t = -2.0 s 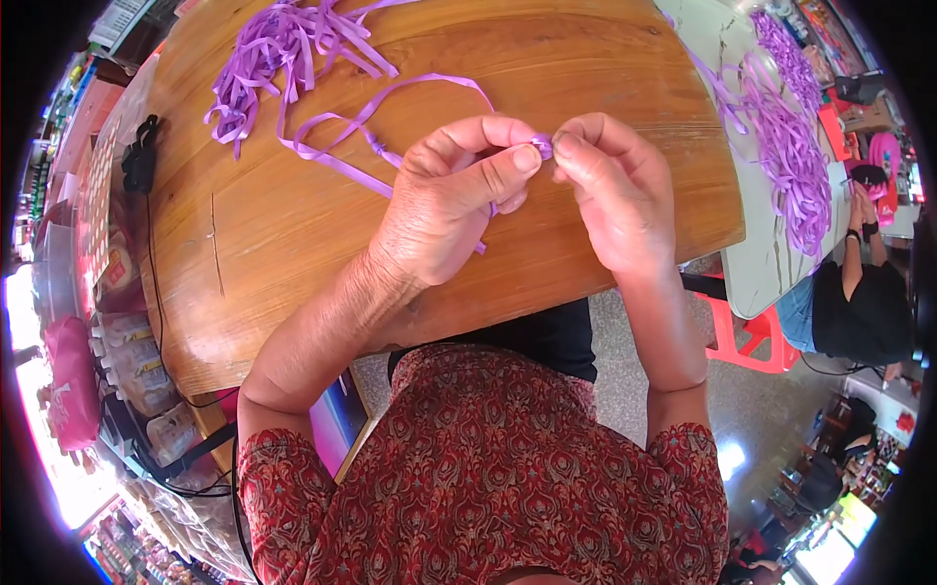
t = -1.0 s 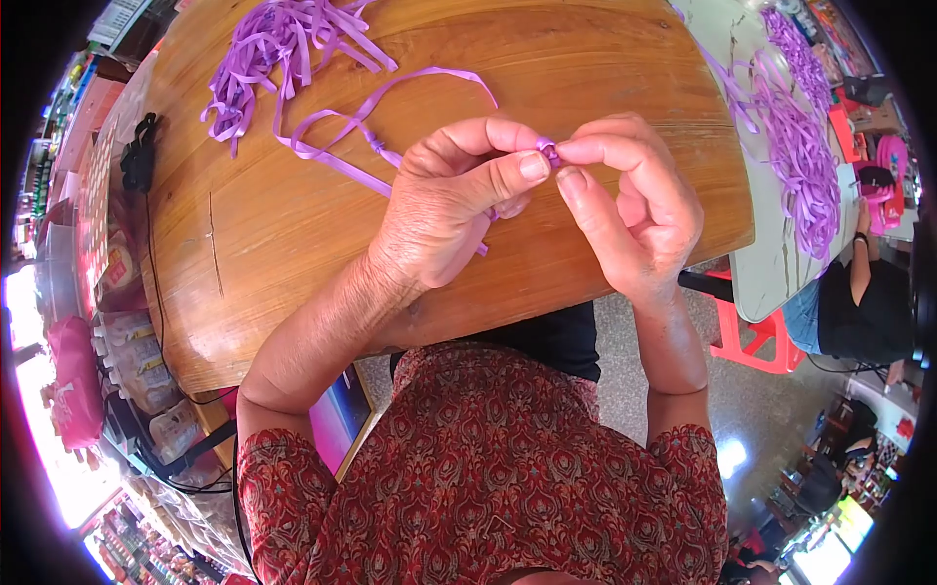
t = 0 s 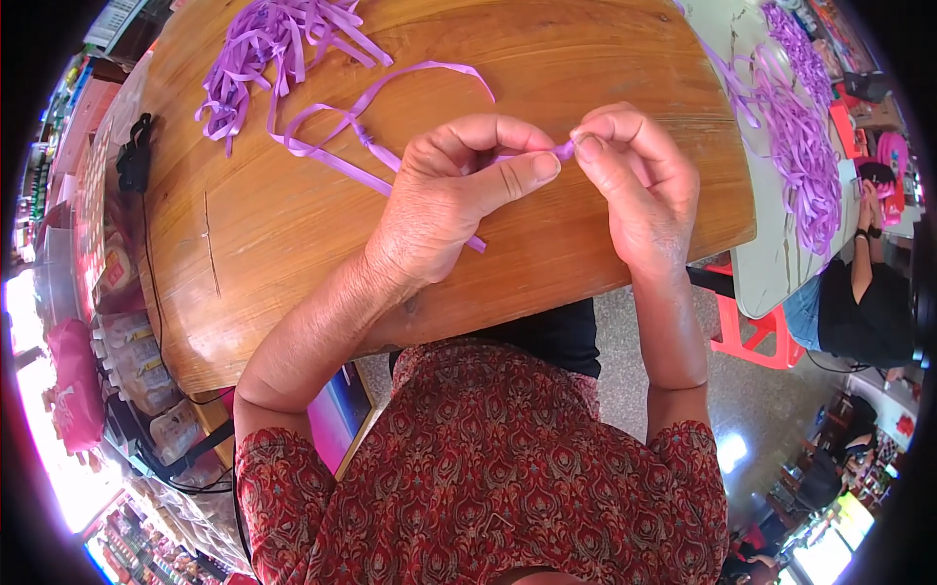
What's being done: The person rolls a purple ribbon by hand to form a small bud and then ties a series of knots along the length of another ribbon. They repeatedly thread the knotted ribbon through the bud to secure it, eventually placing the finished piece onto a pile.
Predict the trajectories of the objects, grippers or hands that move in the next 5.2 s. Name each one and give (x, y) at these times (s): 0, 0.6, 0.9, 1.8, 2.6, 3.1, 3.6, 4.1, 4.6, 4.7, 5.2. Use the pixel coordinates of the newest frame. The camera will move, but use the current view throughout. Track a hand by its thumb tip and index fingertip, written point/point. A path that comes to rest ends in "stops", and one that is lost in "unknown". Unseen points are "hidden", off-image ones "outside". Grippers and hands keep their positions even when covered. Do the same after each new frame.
purple ribbon with bead clasps: (375, 148) (377, 153) (374, 156) (373, 156) (329, 142) (400, 136) (350, 203) (438, 138) (348, 182) (357, 182) (357, 179)
left hand: (544, 166)/(548, 153) (549, 173)/(554, 167) (559, 183)/(567, 183) (564, 191)/(564, 187) unknown
right hand: (587, 152)/(585, 132) (591, 182)/(581, 153) (611, 188)/(616, 173) (606, 180)/(614, 168) (518, 195)/(502, 175) (633, 167)/(591, 164) (536, 196)/(526, 182) (641, 157)/(629, 143) (584, 153)/(581, 127) (603, 158)/(596, 139) (617, 181)/(603, 154)

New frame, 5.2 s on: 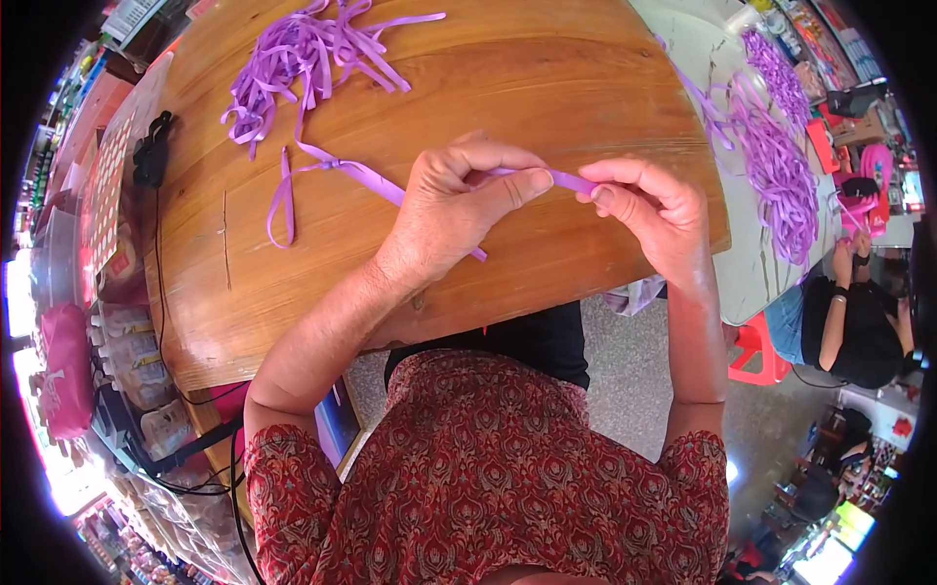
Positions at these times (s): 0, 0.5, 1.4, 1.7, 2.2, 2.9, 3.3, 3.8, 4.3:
left hand: (544, 187)/(543, 177) (529, 174)/(530, 167) (526, 171)/(533, 155) (539, 180)/(542, 166) (522, 165)/(527, 164) (523, 172)/(520, 169) (527, 165)/(515, 161) stops
right hand: (598, 192)/(586, 169) (580, 205)/(575, 192) (552, 175)/(543, 149) (550, 176)/(545, 153) (539, 179)/(535, 147) (545, 178)/(533, 140) (543, 171)/(542, 154) (545, 161)/(540, 144) (541, 152)/(542, 147)

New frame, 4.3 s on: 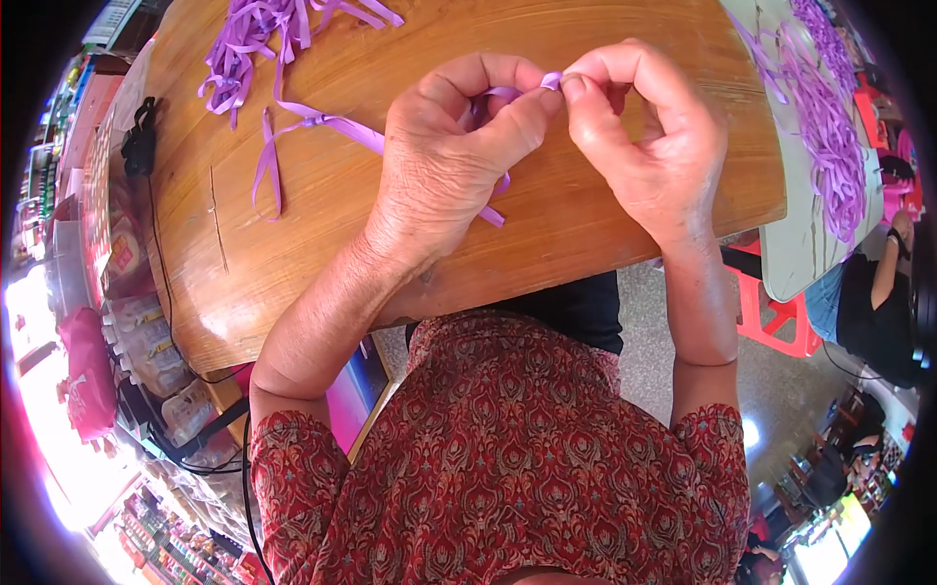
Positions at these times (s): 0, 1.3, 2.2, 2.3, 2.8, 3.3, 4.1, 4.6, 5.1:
left hand: (548, 105)/(537, 92) (537, 87)/(551, 74) (547, 98)/(542, 84) (547, 100)/(543, 85) (538, 98)/(554, 96) (533, 88)/(561, 93) (524, 87)/(545, 94) (551, 101)/(558, 93) (550, 107)/(550, 103)
right hand: (574, 89)/(575, 82) (582, 106)/(585, 68) (583, 94)/(583, 88) (578, 98)/(578, 89) (576, 105)/(584, 95) (573, 107)/(583, 95) (575, 102)/(572, 82) (591, 101)/(603, 86) (616, 91)/(621, 78)

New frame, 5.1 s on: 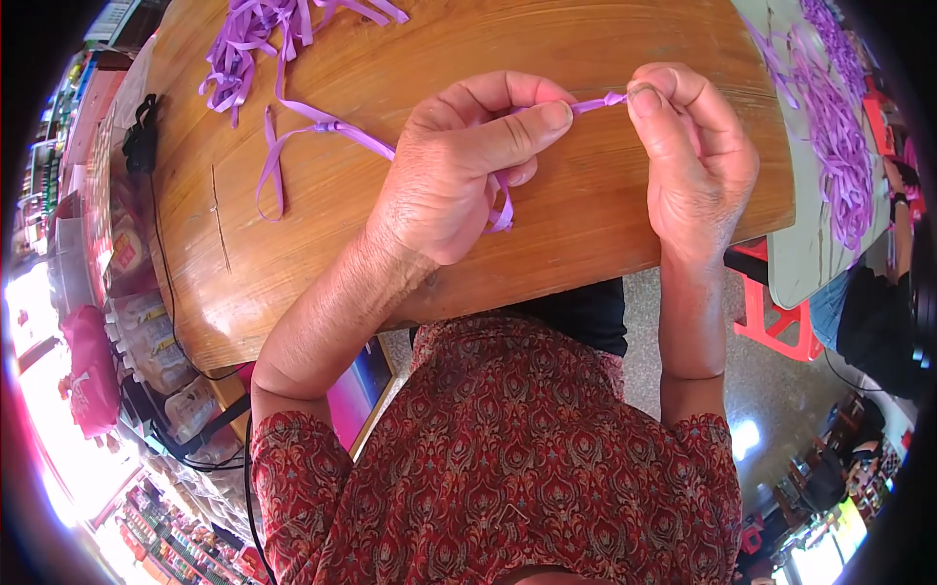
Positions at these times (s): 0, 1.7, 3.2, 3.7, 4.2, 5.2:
purple ribbon with bead clasps: (369, 140) (381, 114) (497, 76) (492, 76) (468, 1) (420, 122)
left hand: (561, 110)/(561, 106) (327, 130)/(318, 110) (236, 183)/(227, 176) (200, 192)/(195, 190) (162, 149)/(170, 139) (362, 87)/(371, 45)
right hand: (630, 95)/(635, 82) (444, 101)/(417, 64) (790, 117)/(794, 110) (835, 144)/(832, 135) (849, 115)/(840, 92) (429, 71)/(393, 8)

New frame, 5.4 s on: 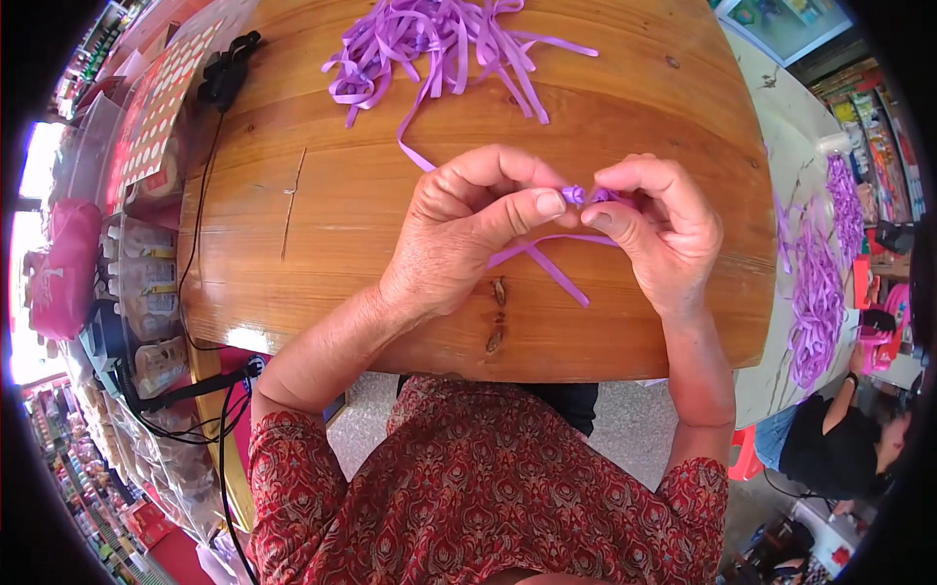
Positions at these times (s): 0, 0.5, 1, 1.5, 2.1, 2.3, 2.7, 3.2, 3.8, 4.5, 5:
purple ribbon with bead clasps: (564, 237) (557, 235) (562, 234) (568, 233) (567, 231) (565, 232) (564, 230) (569, 231) (573, 224) stops
left hand: (551, 205)/(561, 186) (543, 206)/(544, 194) (547, 205)/(551, 184) (549, 218)/(559, 209) (553, 217)/(560, 209) (553, 218)/(559, 210) (551, 219)/(560, 213) (551, 221)/(560, 216) (556, 227)/(563, 218) (561, 233)/(565, 223) (559, 236)/(571, 223)
right hand: (588, 213)/(601, 174) (588, 206)/(582, 167) (590, 206)/(594, 177) (582, 214)/(589, 192) (580, 219)/(589, 197) (579, 221)/(587, 200) (578, 226)/(590, 206) (581, 227)/(589, 210) (579, 225)/(587, 208) (579, 225)/(589, 206) (581, 237)/(592, 215)

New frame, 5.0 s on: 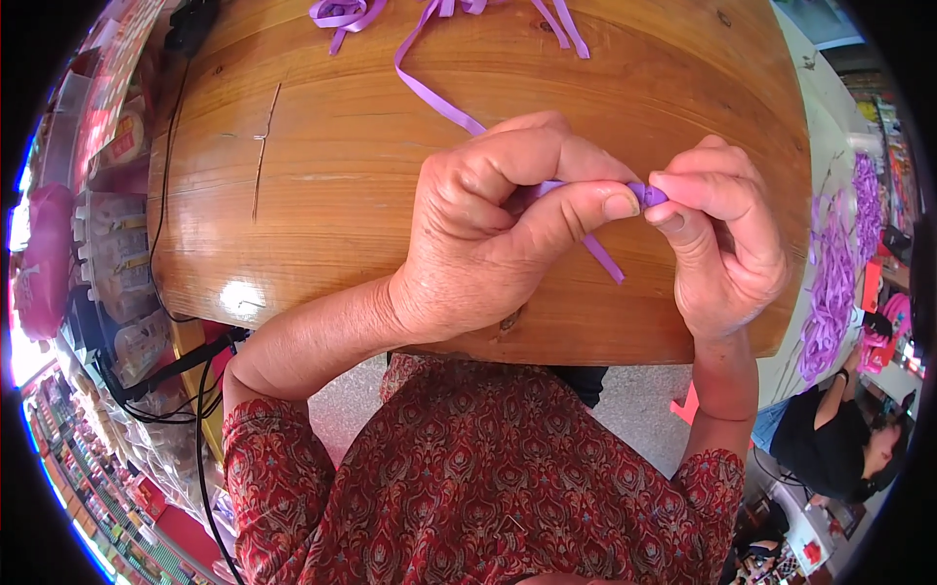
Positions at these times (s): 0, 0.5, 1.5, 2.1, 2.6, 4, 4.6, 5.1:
purple ribbon with bead clasps: (643, 195) (653, 226) (649, 238) (645, 228) (630, 193) (643, 206) (653, 221) (661, 242)
left hand: (617, 207)/(633, 191) (625, 244)/(639, 226) (626, 264)/(639, 221) (609, 250)/(625, 199) (587, 292)/(616, 256) (615, 255)/(623, 217) (620, 288)/(628, 251) (623, 298)/(624, 283)
right hand: (643, 210)/(662, 185) (650, 256)/(672, 222) (658, 256)/(666, 210) (642, 249)/(654, 198) (620, 316)/(644, 262) (630, 261)/(661, 218) (631, 281)/(659, 249) (634, 300)/(656, 271)

